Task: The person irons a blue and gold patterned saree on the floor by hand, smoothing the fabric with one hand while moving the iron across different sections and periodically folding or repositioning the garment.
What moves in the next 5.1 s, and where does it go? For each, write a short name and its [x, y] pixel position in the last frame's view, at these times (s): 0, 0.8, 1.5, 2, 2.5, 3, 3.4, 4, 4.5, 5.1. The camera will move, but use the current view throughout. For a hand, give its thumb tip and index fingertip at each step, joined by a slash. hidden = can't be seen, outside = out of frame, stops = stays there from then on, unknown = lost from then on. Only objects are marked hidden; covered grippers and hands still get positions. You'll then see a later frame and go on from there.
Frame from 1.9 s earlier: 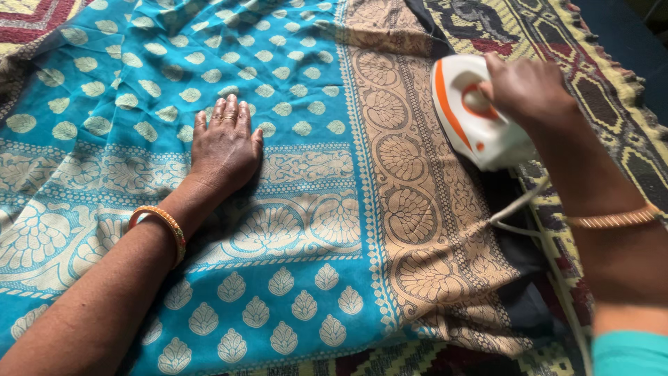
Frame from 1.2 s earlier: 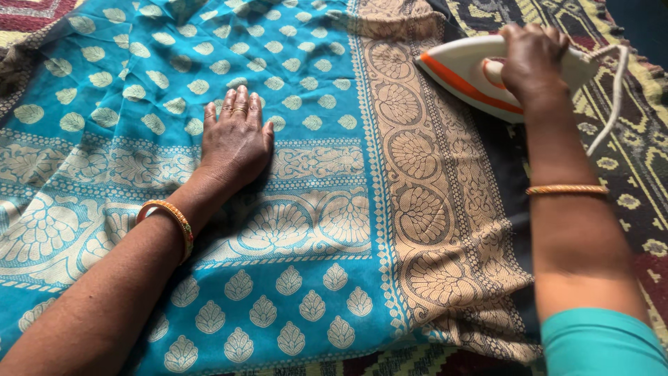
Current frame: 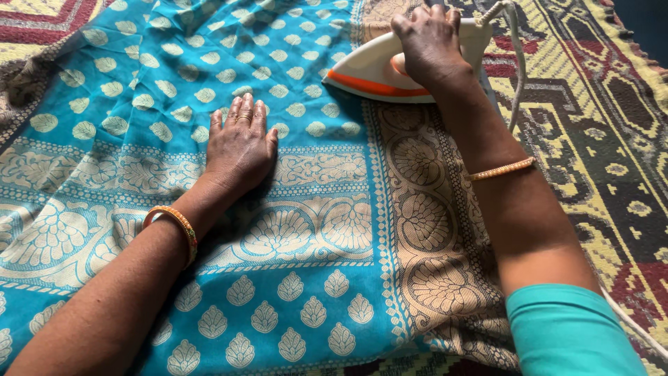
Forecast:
white and orange electric iron: [409, 63] [407, 130] [413, 175] [398, 246] [364, 117] [365, 194] [356, 99] [422, 170] [413, 78] [483, 59]
right hand: [397, 65]/[400, 30] [397, 136]/[392, 95] [416, 169]/[396, 116] [396, 239]/[354, 196] [356, 99]/[347, 64] [363, 168]/[350, 130] [345, 74]/[339, 44] [412, 156]/[395, 111] [406, 59]/[410, 32] [461, 47]/[478, 18]

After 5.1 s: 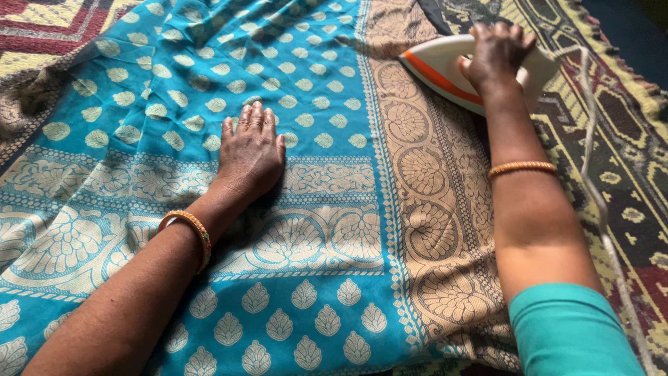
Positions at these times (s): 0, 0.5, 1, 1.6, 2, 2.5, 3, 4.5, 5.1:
white and orange electric iron: [480, 73] [420, 58] [456, 72] [464, 86] [478, 109] [511, 151] [483, 175] [535, 206] [534, 189]
right hand: [460, 61]/[476, 34] [409, 55]/[412, 28] [445, 65]/[451, 41] [450, 86]/[460, 58] [471, 105]/[475, 76] [505, 151]/[500, 127] [475, 174]/[464, 139] [542, 214]/[519, 189] [528, 195]/[513, 165]

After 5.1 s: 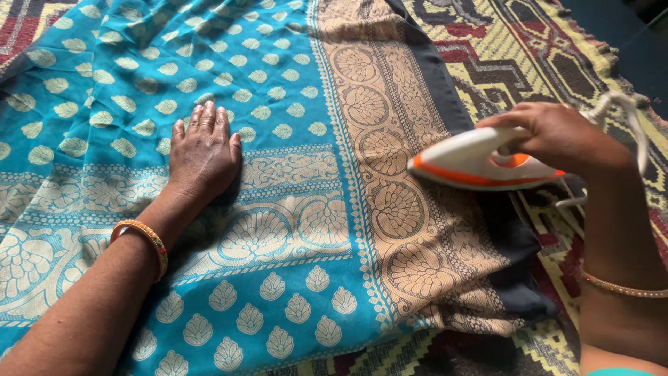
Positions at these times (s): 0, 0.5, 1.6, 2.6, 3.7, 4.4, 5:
white and orange electric iron: [493, 159] [506, 173] [448, 190] [436, 172] [501, 142] [469, 90] [444, 219]
right hand: [487, 164]/[472, 137] [511, 155]/[508, 115] [447, 169]/[446, 152] [437, 164]/[437, 109] [501, 130]/[506, 88] [480, 75]/[473, 38] [464, 209]/[424, 202]

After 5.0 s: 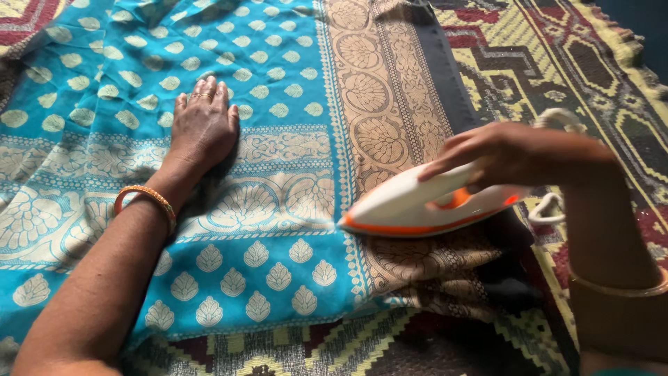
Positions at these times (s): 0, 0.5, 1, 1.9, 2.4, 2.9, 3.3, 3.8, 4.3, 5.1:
white and orange electric iron: [433, 201] [493, 151] [448, 169] [456, 165] [431, 176] [459, 180] [423, 183] [474, 166] [422, 175] [494, 156]
left hand: [236, 106]/[220, 81] [236, 109]/[223, 83] [235, 112]/[222, 84] [236, 110]/[224, 84] [232, 120]/[219, 91] stops
right hand: [454, 191]/[413, 182] [510, 137]/[482, 126] [465, 143]/[434, 142] [473, 153]/[443, 144] [444, 159]/[412, 152] [485, 176]/[444, 169] [440, 177]/[403, 164] [500, 162]/[463, 144] [433, 173]/[401, 153] [521, 144]/[491, 125]

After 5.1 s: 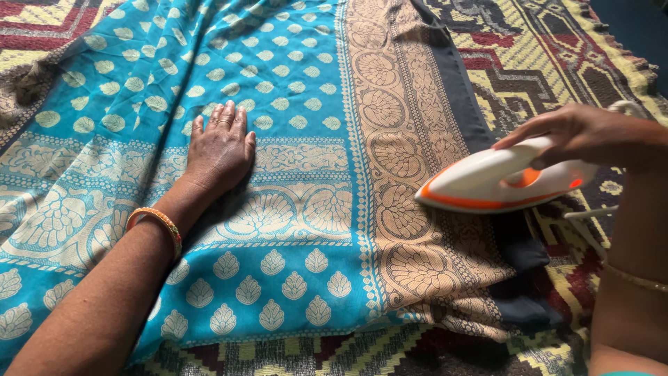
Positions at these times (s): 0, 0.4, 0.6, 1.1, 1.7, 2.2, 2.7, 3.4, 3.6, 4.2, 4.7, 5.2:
white and orange electric iron: [506, 178] [461, 213] [507, 222] [502, 171] [458, 81] [411, 47] [410, 44] [384, 43] [380, 55] [411, 149] [485, 198] [491, 199]
right hand: [534, 167]/[504, 147] [482, 203]/[452, 184] [534, 218]/[491, 194] [505, 167]/[506, 145] [437, 77]/[468, 43] [404, 36]/[408, 10] [401, 49]/[405, 12] [377, 37]/outside [374, 58]/[371, 20] [419, 145]/[406, 116] [496, 198]/[490, 163] [497, 199]/[503, 162]

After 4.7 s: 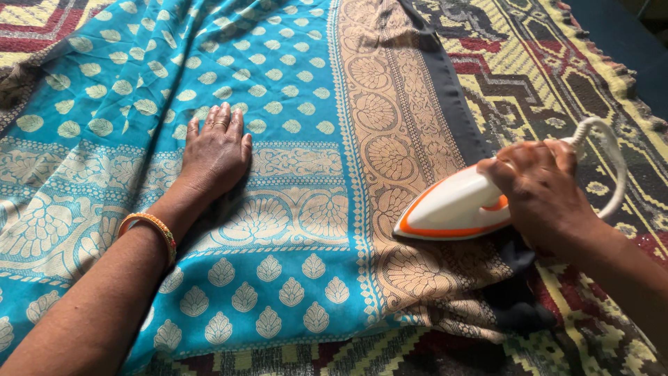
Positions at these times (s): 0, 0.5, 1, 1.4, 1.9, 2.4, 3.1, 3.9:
white and orange electric iron: [478, 201] [483, 201] [581, 136] [581, 125] stops
blue and gold patterned saree: [253, 180] [253, 180] [253, 180] [253, 180] [246, 175] [269, 168] [267, 174] [209, 154]
left hand: [247, 137]/[235, 108] [247, 136]/[234, 108] [247, 137]/[234, 109] [273, 213]/[272, 186] [294, 285]/[313, 243] [444, 264]/[472, 240] [41, 177]/[22, 170] outside
right hand: [488, 200]/[482, 166] [490, 201]/[494, 165] [575, 133]/[596, 110] [472, 48]/[463, 37] [354, 66]/[360, 62] [459, 76]/[464, 75] [474, 255]/[446, 236] [442, 193]/[433, 182]

